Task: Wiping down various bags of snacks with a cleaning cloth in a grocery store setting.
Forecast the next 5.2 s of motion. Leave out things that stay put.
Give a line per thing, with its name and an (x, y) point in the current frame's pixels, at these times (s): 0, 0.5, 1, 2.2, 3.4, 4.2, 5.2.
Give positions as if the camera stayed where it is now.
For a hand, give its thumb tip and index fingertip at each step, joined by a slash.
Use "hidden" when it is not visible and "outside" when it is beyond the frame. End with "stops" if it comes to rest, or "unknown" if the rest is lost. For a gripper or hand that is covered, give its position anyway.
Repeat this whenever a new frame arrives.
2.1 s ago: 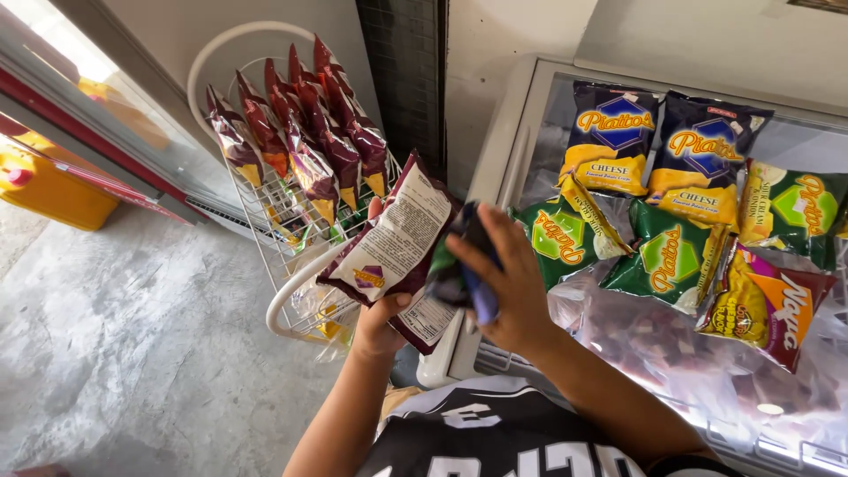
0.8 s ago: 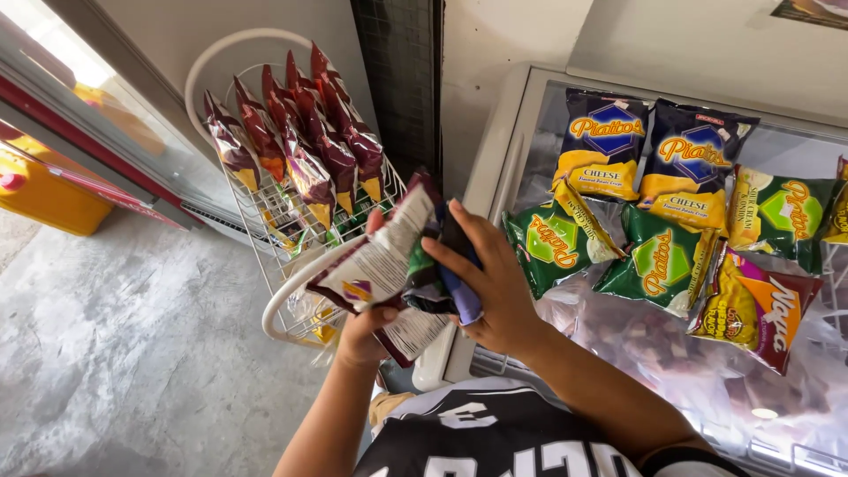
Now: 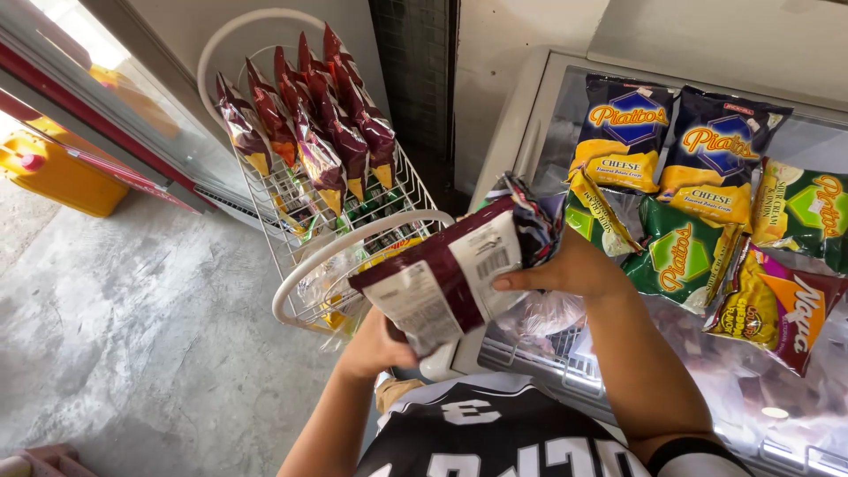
maroon Piattos roast beef chip bag: (437, 281) (407, 239) (394, 238) (387, 225) (426, 279) (412, 271) (387, 251)
dark blue and green cleaning cloth: (533, 223) (427, 274) (435, 270) (436, 294) (406, 251) (507, 233) (399, 344)
left hand: (438, 374)/(441, 276) (435, 302)/(419, 278) (381, 279)/(394, 264) (355, 274)/(365, 256) (425, 291)/(434, 275) (361, 282)/(398, 273) (328, 296)/(367, 248)
right hand: (502, 301)/(495, 232) (425, 295)/(403, 248) (433, 299)/(417, 247) (438, 319)/(411, 281) (409, 275)/(385, 220) (494, 261)/(478, 221) (396, 380)/(353, 353)

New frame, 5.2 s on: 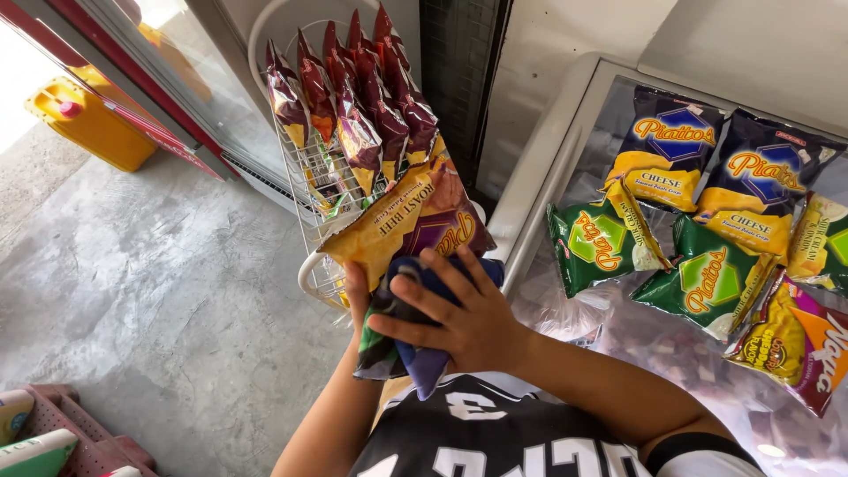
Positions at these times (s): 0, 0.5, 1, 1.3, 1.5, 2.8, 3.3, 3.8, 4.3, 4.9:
maroon Piattos roast beef chip bag: (411, 232) (421, 246) (412, 236) (406, 255) (409, 232) (380, 245) (376, 244) (386, 239) (403, 253) (395, 245)
dark blue and green cleaning cloth: (413, 322) (424, 332) (411, 320) (447, 229) (415, 283) (441, 260) (433, 274) (417, 293) (401, 276) (490, 235)
left hand: (349, 268)/(391, 226) (352, 245)/(416, 235) (346, 261)/(394, 235) (354, 256)/(406, 234) (365, 266)/(406, 268) (311, 263)/(367, 230) (307, 268)/(367, 226) (320, 274)/(366, 238) (328, 268)/(388, 244) (354, 277)/(314, 246)
right hand: (406, 357)/(368, 324) (421, 370)/(371, 352) (407, 358)/(364, 322) (440, 279)/(420, 210) (411, 324)/(375, 262) (440, 307)/(420, 234) (434, 312)/(408, 257) (416, 310)/(377, 283) (396, 325)/(364, 262) (465, 252)/(465, 228)

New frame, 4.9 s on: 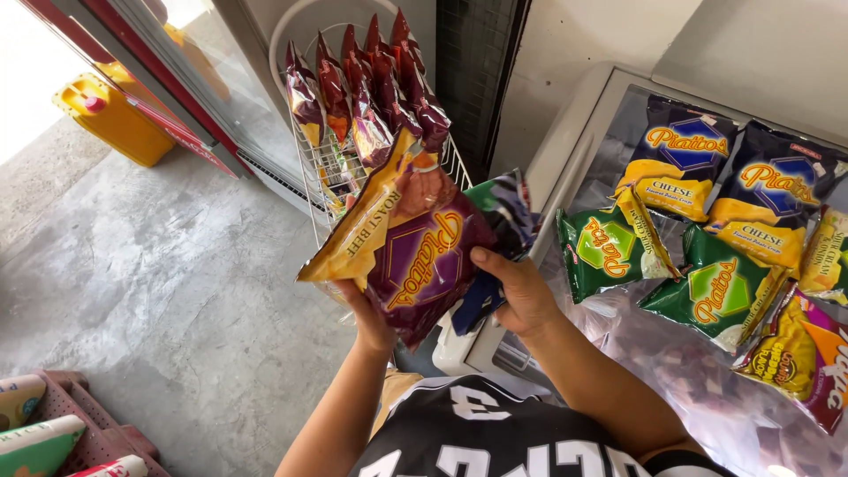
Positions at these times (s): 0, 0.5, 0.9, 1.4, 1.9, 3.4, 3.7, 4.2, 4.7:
maroon Piattos roast beef chip bag: (404, 245) (388, 228) (392, 256) (396, 274) (380, 274) (305, 196) (295, 177) (259, 174) (229, 153)
dark blue and green cleaning cloth: (498, 238) (417, 323) (416, 260) (420, 258) (414, 248) (380, 137) (305, 116) (226, 145) (253, 164)
left hand: (363, 274)/(326, 243) (365, 281)/(405, 249) (349, 262)/(397, 255) (354, 270)/(403, 256) (327, 270)/(379, 248) (287, 218)/(301, 185) (268, 191)/(281, 177) (215, 181)/(270, 170) (171, 172)/(225, 160)
right hand: (473, 254)/(473, 230) (429, 347)/(394, 319) (417, 307)/(399, 227) (421, 308)/(397, 232) (419, 305)/(394, 224) (338, 185)/(350, 144) (273, 131)/(308, 61) (225, 181)/(213, 118) (267, 208)/(219, 138)

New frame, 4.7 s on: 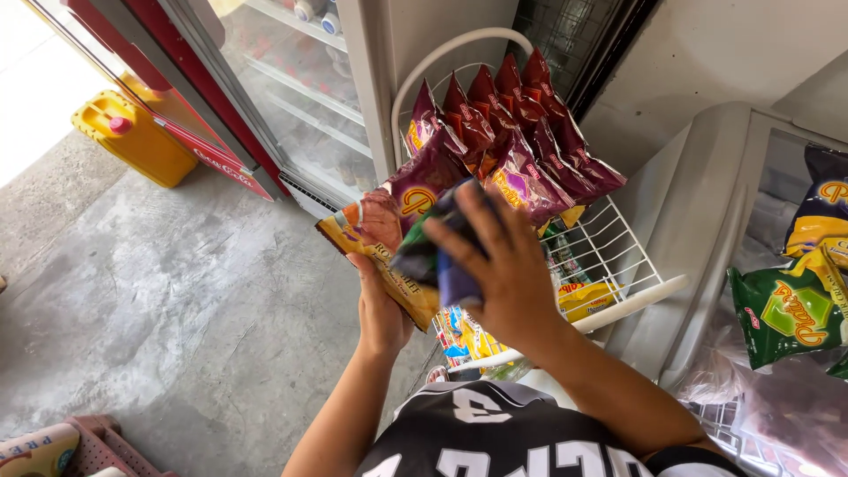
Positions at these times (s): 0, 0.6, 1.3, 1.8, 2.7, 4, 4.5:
maroon Piattos roast beef chip bag: (404, 228) (411, 219) (439, 224) (430, 210) (442, 220) (515, 195) (514, 198)
dark blue and green cleaning cloth: (447, 245) (463, 234) (436, 254) (434, 288) (547, 324) (585, 245) (581, 239)
left hand: (340, 252)/(401, 236) (359, 242)/(415, 219) (400, 261)/(450, 247) (357, 252)/(423, 224) (356, 229)/(409, 221) (533, 246)/(480, 185) (530, 249)/(484, 185)
right hand: (446, 288)/(425, 224) (464, 266)/(450, 207) (419, 292)/(411, 231) (431, 318)/(407, 278) (560, 352)/(536, 323) (547, 205)/(558, 202) (542, 204)/(554, 202)

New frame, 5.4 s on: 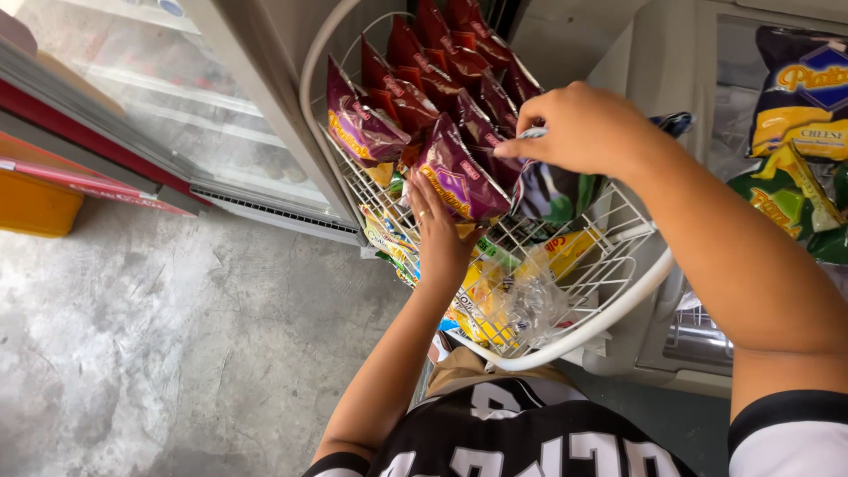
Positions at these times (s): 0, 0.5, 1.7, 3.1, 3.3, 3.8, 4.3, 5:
maroon Piattos roast beef chip bag: (460, 179) (493, 193) stops
dark blue and green cleaning cloth: (556, 186) (812, 211) outside outside outside (754, 393) (529, 466) (441, 403)
green Piattos sour cream chip bag: (782, 199) (782, 199) (782, 199) (751, 252) (778, 266) (692, 288) (507, 373) (391, 381)
left hand: (484, 233)/(419, 176) (455, 244)/(410, 202) outside (765, 259)/(699, 233) (775, 276)/(743, 255) (661, 330)/(660, 316) (454, 401)/(420, 309) (366, 399)/(391, 348)
right hand: (500, 158)/(535, 142) outside/(827, 151) outside (828, 256)/(847, 228) outside (760, 441)/(727, 378) outside/(498, 465) (450, 413)/(423, 402)

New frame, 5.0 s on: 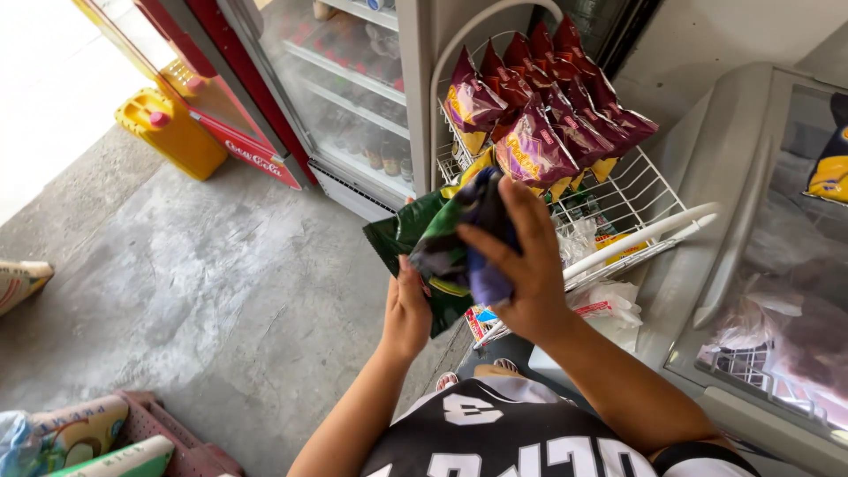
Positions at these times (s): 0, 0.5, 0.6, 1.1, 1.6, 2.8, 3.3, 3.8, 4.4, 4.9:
dark blue and green cleaning cloth: (466, 238) (474, 236) (473, 261) (496, 243) (526, 237) (555, 202) (529, 204) (518, 231) (622, 153) (628, 187)
green Piattos sour cream chip bag: (431, 245) (450, 239) (455, 222) (478, 196) (509, 181) (509, 186) (510, 183) (488, 176) (557, 213) (522, 196)
left hand: (407, 261)/(434, 240) (438, 244)/(469, 217) (442, 246)/(468, 218) (469, 230)/(486, 218) (468, 194)/(504, 202) (464, 191)/(506, 166) (483, 206)/(484, 157) (431, 190)/(488, 185) (534, 284)/(491, 171) (523, 254)/(479, 202)
right hand: (470, 259)/(455, 223) (482, 273)/(461, 219) (484, 311)/(452, 257) (502, 284)/(480, 236) (529, 284)/(506, 235) (550, 241)/(536, 186) (523, 232)/(515, 190) (516, 264)/(498, 221) (596, 238)/(592, 205) (593, 197)/(616, 165)

